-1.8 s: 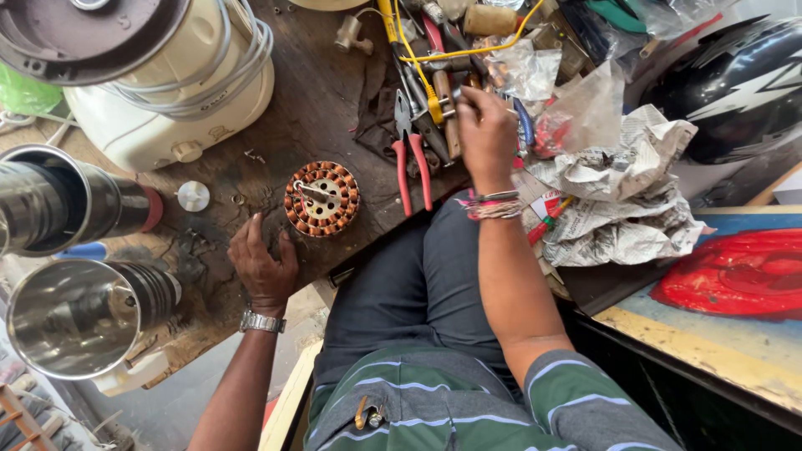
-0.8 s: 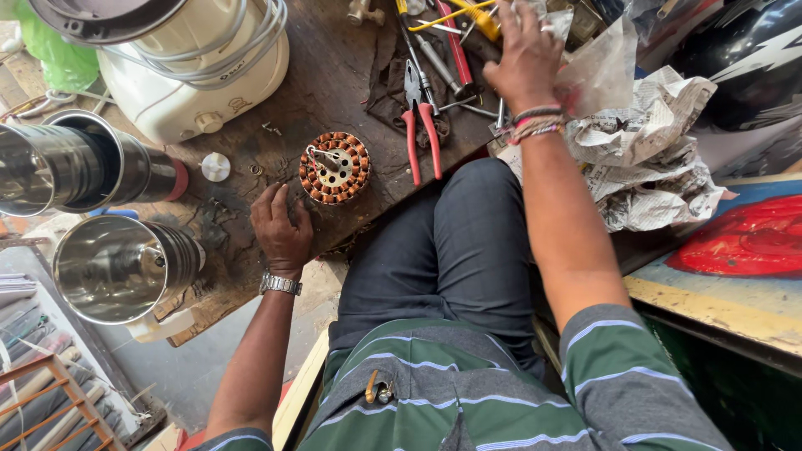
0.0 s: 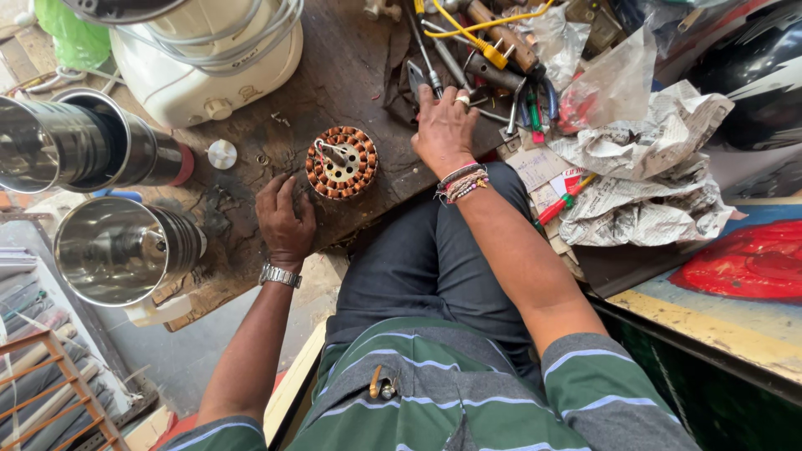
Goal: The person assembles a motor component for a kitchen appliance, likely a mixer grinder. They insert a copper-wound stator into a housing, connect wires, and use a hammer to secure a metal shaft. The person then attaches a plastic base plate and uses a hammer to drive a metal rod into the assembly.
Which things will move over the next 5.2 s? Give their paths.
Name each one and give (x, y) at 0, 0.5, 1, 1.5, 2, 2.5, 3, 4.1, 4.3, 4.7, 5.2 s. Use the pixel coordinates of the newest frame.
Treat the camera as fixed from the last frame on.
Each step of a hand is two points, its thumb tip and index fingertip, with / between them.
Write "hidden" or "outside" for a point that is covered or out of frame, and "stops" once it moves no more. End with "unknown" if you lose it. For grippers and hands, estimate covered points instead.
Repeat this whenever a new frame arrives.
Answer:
copper-wound stator with shaft: (341, 163) (341, 163) (341, 163) (341, 163) (338, 167) (345, 169) (347, 170) (342, 178) stops
red-handled pliers: (421, 90) (434, 74) (498, 112) (490, 140) stops
small metal ring: hidden hidden hidden (415, 132) (363, 127) (365, 114) (368, 114) (329, 123) (327, 126) hidden hidden
left hand: (303, 196)/(291, 178) (305, 195)/(293, 178) (304, 195)/(294, 180) (313, 197)/(298, 180) (322, 151)/(326, 134) (339, 122)/(338, 104) (349, 131)/(350, 123) (331, 128)/(329, 110) (333, 135)/(329, 113) (337, 154)/(332, 130) (341, 160)/(332, 140)
right hand: (422, 131)/(427, 86) (447, 114)/(441, 73) (494, 130)/(495, 109) (418, 145)/(423, 127) (367, 139)/(362, 113) (374, 124)/(369, 103) (380, 112)/(373, 111) (343, 163)/(340, 150) (335, 163)/(334, 161) (331, 160)/(332, 155) (339, 161)/(337, 153)

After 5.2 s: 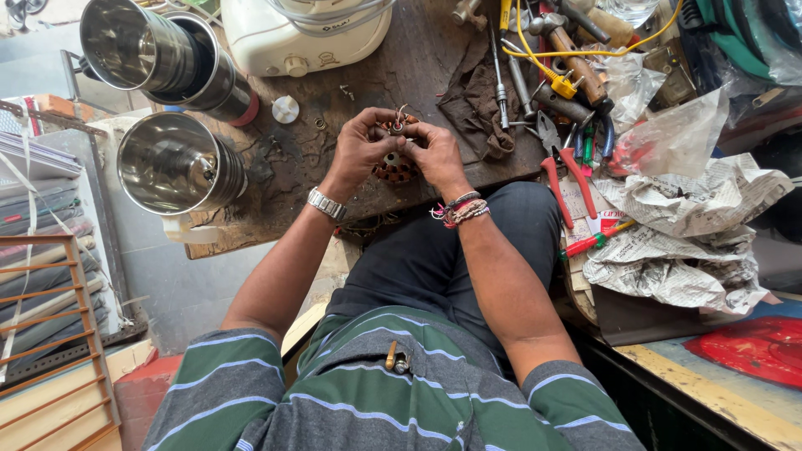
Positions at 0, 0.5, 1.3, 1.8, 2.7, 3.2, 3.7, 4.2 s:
left hand: (402, 141)/(400, 120) (391, 126)/(390, 111) (407, 132)/(402, 122) (413, 136)/(396, 130) (408, 135)/(389, 129) (403, 114)/(392, 110) (348, 83)/(347, 83) (354, 153)/(353, 155)
right hand: (399, 142)/(399, 134) (426, 125)/(422, 114) (403, 152)/(409, 136) (402, 156)/(404, 139) (405, 156)/(400, 142) (427, 123)/(415, 110) (429, 119)/(429, 104) (480, 109)/(477, 108)

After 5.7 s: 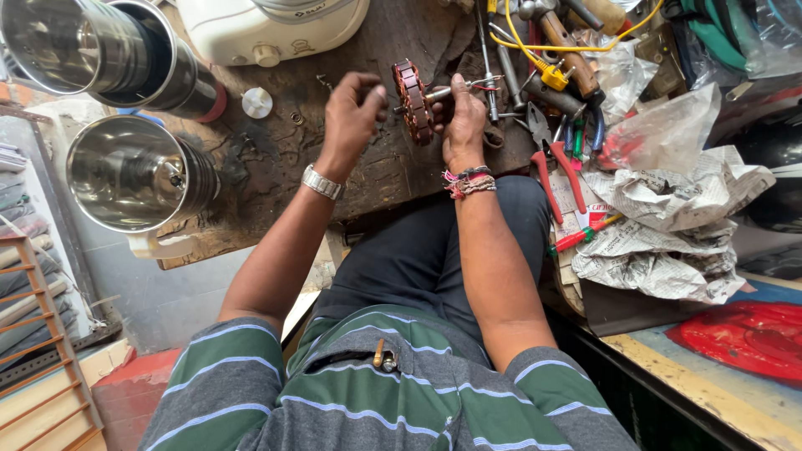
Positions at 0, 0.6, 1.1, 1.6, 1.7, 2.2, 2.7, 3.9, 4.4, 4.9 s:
left hand: (382, 91)/(380, 83) (402, 111)/(401, 105) (386, 113)/(383, 101) (393, 99)/(394, 90) (395, 99)/(395, 90) (414, 47)/(405, 34) (428, 52)/(420, 51) stops
right hand: (461, 75)/(440, 93) (461, 76)/(441, 93) (460, 74)/(442, 93) (438, 80)/(438, 84) (438, 80)/(437, 84) (429, 88)/(428, 90) (515, 109)/(523, 98) (505, 102)/(508, 93) (499, 94)/(519, 86) (549, 75)/(561, 67)

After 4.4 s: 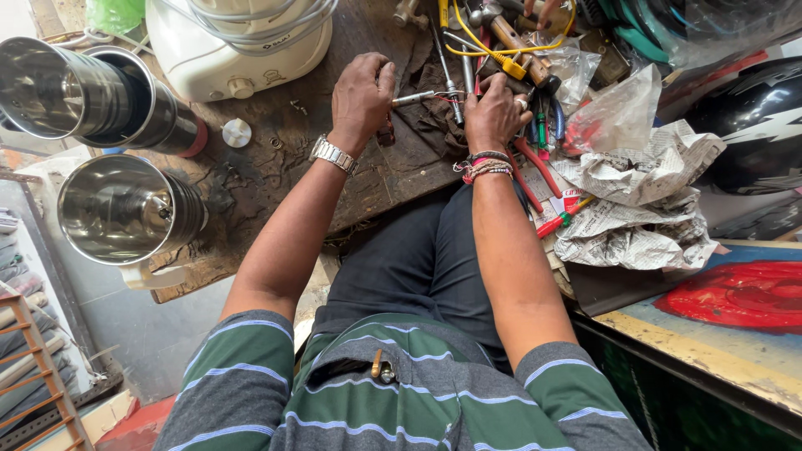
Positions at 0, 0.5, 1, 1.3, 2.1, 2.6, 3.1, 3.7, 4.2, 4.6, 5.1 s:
long red bar tool with metal end: hidden (494, 71) (467, 120) (479, 110) (461, 94) (452, 90) (447, 92) (477, 99) (465, 99) (460, 107) (458, 100)
left hand: (390, 65)/(385, 65) (390, 66)/(386, 67) (388, 64)/(385, 66) (389, 64)/(385, 66) (384, 61)/(381, 61) (383, 61)/(381, 65) (386, 67)/(384, 67) (392, 92)/(364, 59) (375, 77)/(367, 45) (378, 68)/(383, 62) (375, 67)/(382, 62)
right hand: (470, 97)/(488, 87) (511, 73)/(520, 64) (472, 89)/(493, 83) (449, 129)/(465, 119) (416, 90)/(434, 86) (408, 91)/(424, 85) (410, 94)/(425, 89) (432, 95)/(445, 91) (421, 96)/(433, 90) (408, 98)/(422, 93) (412, 91)/(423, 88)

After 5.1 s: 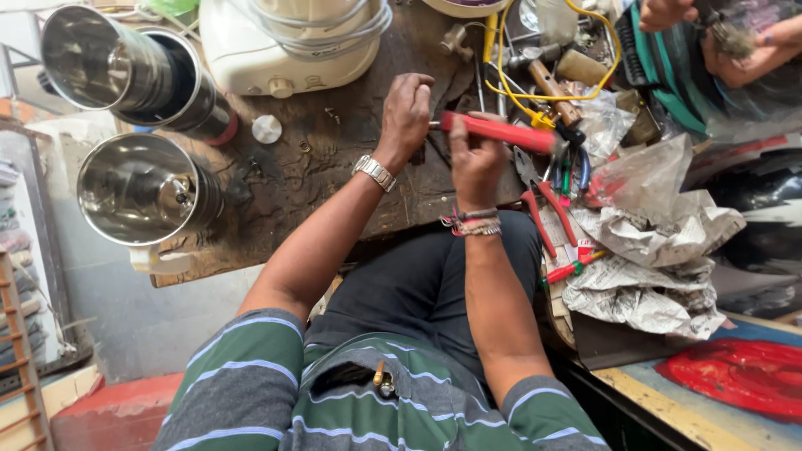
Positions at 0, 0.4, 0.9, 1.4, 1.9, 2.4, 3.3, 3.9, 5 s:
copper-wound stator with shaft: (420, 128) (420, 129) (424, 119) (428, 143) (425, 142) (423, 147) (428, 143) (434, 116) (434, 136)
long red bar tool with metal end: (500, 132) (498, 129) (515, 136) (517, 141) (519, 150) (497, 135) (535, 143) (519, 136) (508, 142)
left hand: (422, 84)/(428, 81) (420, 83)/(427, 80) (426, 97)/(426, 73) (433, 101)/(436, 103) (431, 97)/(435, 99) (426, 99)/(433, 103) (445, 98)/(431, 95) (445, 113)/(434, 78) (443, 86)/(438, 94)
right hand: (456, 115)/(468, 114) (463, 125)/(474, 123) (470, 119)/(481, 118) (470, 129)/(481, 127) (470, 132)/(479, 131) (454, 129)/(464, 128) (488, 121)/(497, 118) (476, 119)/(486, 116) (470, 126)/(478, 121)

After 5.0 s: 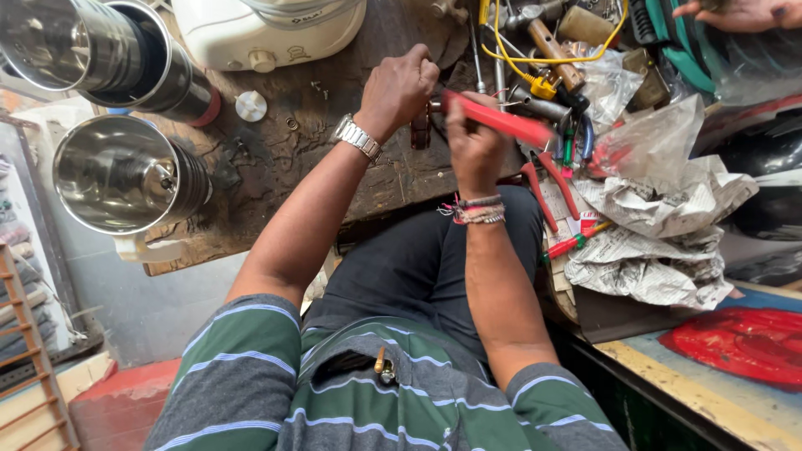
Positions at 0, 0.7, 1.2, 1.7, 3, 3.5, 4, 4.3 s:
copper-wound stator with shaft: (421, 115) (420, 117) (419, 111) (422, 99) (421, 106) (414, 112) (421, 118) (420, 117)
long red bar tool with metal end: (497, 118) (500, 106) (518, 117) (502, 111) (508, 104) (510, 112) (498, 109) (493, 112)
left hand: (428, 61)/(424, 70) (429, 68)/(421, 76) (432, 68)/(419, 64) (438, 65)/(432, 43) (438, 70)/(429, 51) (430, 78)/(419, 45) (433, 91)/(420, 60) (431, 90)/(418, 63)
right hand: (456, 102)/(465, 97) (454, 100)/(462, 96) (473, 93)/(482, 89) (456, 96)/(466, 89) (463, 87)/(469, 86) (464, 96)/(473, 87) (445, 104)/(454, 101) (446, 104)/(456, 98)

